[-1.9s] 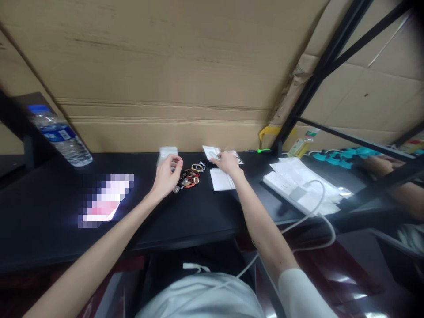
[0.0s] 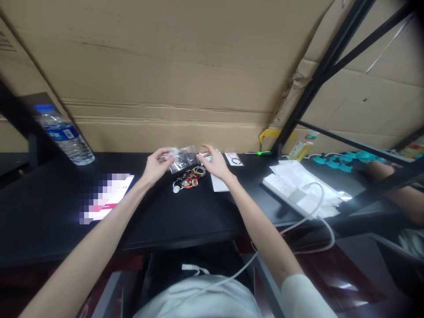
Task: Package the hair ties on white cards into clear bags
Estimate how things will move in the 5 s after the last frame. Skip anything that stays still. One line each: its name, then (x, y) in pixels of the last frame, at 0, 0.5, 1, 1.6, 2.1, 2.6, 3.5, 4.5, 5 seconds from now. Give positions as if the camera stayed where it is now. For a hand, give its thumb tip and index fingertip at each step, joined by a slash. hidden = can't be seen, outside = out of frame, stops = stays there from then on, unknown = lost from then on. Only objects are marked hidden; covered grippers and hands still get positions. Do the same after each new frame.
white card: (219, 184) (219, 184) (219, 184) (219, 184) (219, 184) (219, 184) (219, 184) (223, 184) (217, 166)
left hand: (177, 158)/(173, 152) (179, 164)/(177, 152) (189, 172)/(184, 150) (188, 172)/(186, 153) (184, 170)/(186, 157) (180, 169)/(181, 154) (190, 172)/(183, 152) (190, 173)/(186, 156) (191, 174)/(187, 156)
right hand: (198, 156)/(201, 147) (200, 157)/(204, 150) (196, 161)/(190, 162) (189, 163)/(189, 164) (190, 160)/(187, 170) (194, 155)/(187, 164) (218, 175)/(216, 167) (219, 171)/(218, 164) (222, 149)/(218, 147)

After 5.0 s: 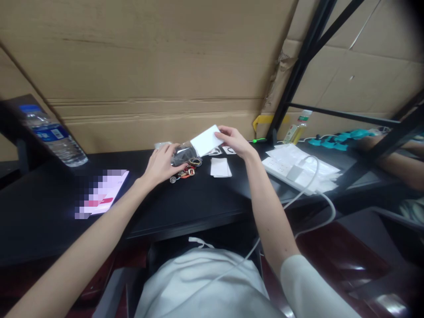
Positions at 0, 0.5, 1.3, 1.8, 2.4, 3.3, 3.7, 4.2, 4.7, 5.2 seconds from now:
clear plastic bag: (184, 154) (183, 154) (186, 154) (185, 152) (185, 151) (182, 154) (174, 148) (179, 151) (178, 152) (178, 155)
white card: (207, 140) (206, 142) (187, 154) (185, 152) (185, 151) (180, 156) (170, 150) (175, 153) (175, 153) (176, 156)
black hair tie with charm: hidden hidden hidden hidden hidden hidden (194, 164) (191, 161) (195, 148) (185, 156)
left hand: (187, 164)/(181, 146) (186, 164)/(181, 147) (187, 166)/(180, 147) (185, 164)/(178, 143) (186, 162)/(177, 145) (188, 165)/(182, 148) (182, 156)/(169, 142) (185, 159)/(175, 144) (185, 159)/(174, 146) (186, 162)/(179, 149)
right hand: (215, 134)/(210, 134) (214, 137)/(212, 135) (194, 150)/(199, 148) (191, 146)/(195, 141) (194, 146)/(197, 144) (185, 155)/(190, 149) (193, 169)/(194, 164) (191, 164)/(194, 162) (194, 145)/(198, 148) (186, 154)/(190, 157)

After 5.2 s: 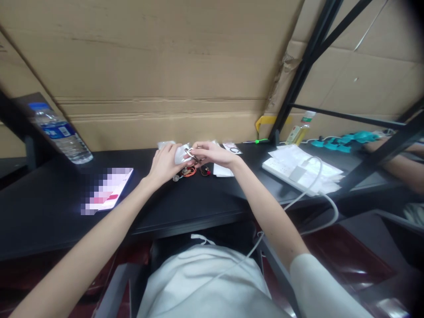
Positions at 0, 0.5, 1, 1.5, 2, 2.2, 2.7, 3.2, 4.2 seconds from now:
black hair tie with charm: (189, 155) (198, 155) (196, 153) (198, 150) (198, 152) (197, 151) (198, 151) (194, 151) (187, 153)
right hand: (190, 153)/(193, 156) (196, 154)/(200, 156) (193, 152)/(196, 152) (197, 155)/(192, 150) (193, 153)/(193, 151) (195, 154)/(196, 151) (192, 152)/(192, 151) (189, 155)/(186, 151) (188, 160)/(184, 154)

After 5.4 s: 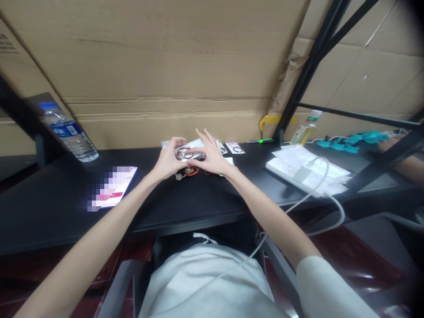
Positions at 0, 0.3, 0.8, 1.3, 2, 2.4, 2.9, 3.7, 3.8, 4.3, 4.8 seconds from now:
clear plastic bag: (189, 150) (189, 148) (189, 148) (187, 149) (189, 156) (187, 159) (186, 162) (185, 164) (185, 164) (187, 161) (188, 160)
white card: (188, 151) (189, 149) (189, 149) (187, 149) (189, 157) (187, 160) (186, 163) (185, 165) (185, 165) (187, 162) (188, 160)
black hair tie with charm: (185, 154) (184, 153) (184, 154) (185, 156) (190, 162) (188, 165) (186, 168) (184, 170) (184, 170) (188, 166) (190, 163)
left hand: (193, 162)/(186, 142) (193, 161)/(185, 143) (193, 162)/(184, 144) (197, 160)/(184, 141) (188, 144)/(185, 148) (189, 145)/(188, 150) (188, 145)/(185, 156) (189, 145)/(186, 155) (189, 146)/(187, 155) (187, 143)/(187, 144) (185, 144)/(186, 143)
right hand: (187, 162)/(186, 153) (191, 159)/(190, 147) (196, 146)/(199, 142) (195, 145)/(198, 132) (197, 146)/(193, 140) (196, 145)/(193, 145) (193, 148)/(191, 148) (193, 148)/(190, 148) (192, 149)/(190, 148) (195, 145)/(194, 141) (197, 143)/(195, 143)

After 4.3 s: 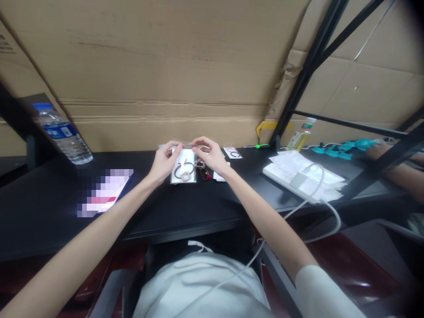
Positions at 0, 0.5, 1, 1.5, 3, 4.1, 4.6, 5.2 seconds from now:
clear plastic bag: (184, 165) (185, 164) (189, 164) (189, 163) (204, 145) (201, 152) stops
white card: (184, 166) (185, 164) (189, 164) (189, 163) (204, 145) (201, 152) stops
black hair tie with charm: (185, 170) (187, 168) (190, 167) (191, 167) (205, 145) (202, 152) stops
left hand: (184, 147)/(185, 148) (182, 148)/(184, 148) (184, 149)/(187, 149) (184, 150)/(185, 146) (170, 158)/(166, 153) (166, 162)/(159, 158) (165, 162)/(157, 157) (169, 153)/(168, 148)
right hand: (192, 150)/(192, 145) (195, 147)/(193, 148) (199, 144)/(194, 148) (194, 147)/(193, 142) (211, 148)/(208, 148) (211, 154)/(206, 153) (207, 154)/(205, 150) (208, 143)/(209, 140)

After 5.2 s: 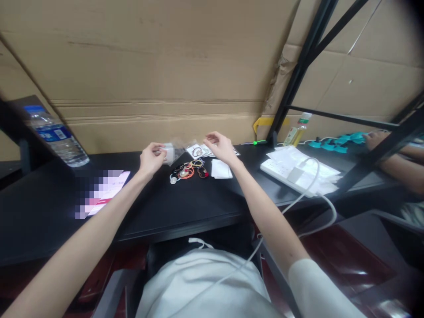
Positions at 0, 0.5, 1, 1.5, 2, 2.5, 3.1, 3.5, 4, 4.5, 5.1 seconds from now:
clear plastic bag: (174, 151) (185, 155) (183, 153) (181, 157) (182, 156) (181, 156) (183, 157) (183, 159) (184, 158) (187, 154) (186, 154)
left hand: (166, 152)/(164, 148) (173, 154)/(169, 146) (190, 164)/(180, 146) (186, 166)/(181, 149) (188, 168)/(181, 149) (185, 165)/(182, 149) (188, 169)/(184, 149) (189, 170)/(186, 151) (188, 169)/(187, 149) (181, 163)/(187, 146) (178, 160)/(180, 143)
right hand: (204, 141)/(205, 138) (200, 150)/(198, 142) (192, 151)/(189, 151) (189, 154)/(187, 154) (190, 154)/(187, 154) (188, 156)/(186, 154) (185, 157)/(185, 152) (185, 155)/(186, 153) (190, 152)/(189, 151) (192, 151)/(193, 153) (184, 152)/(182, 151)

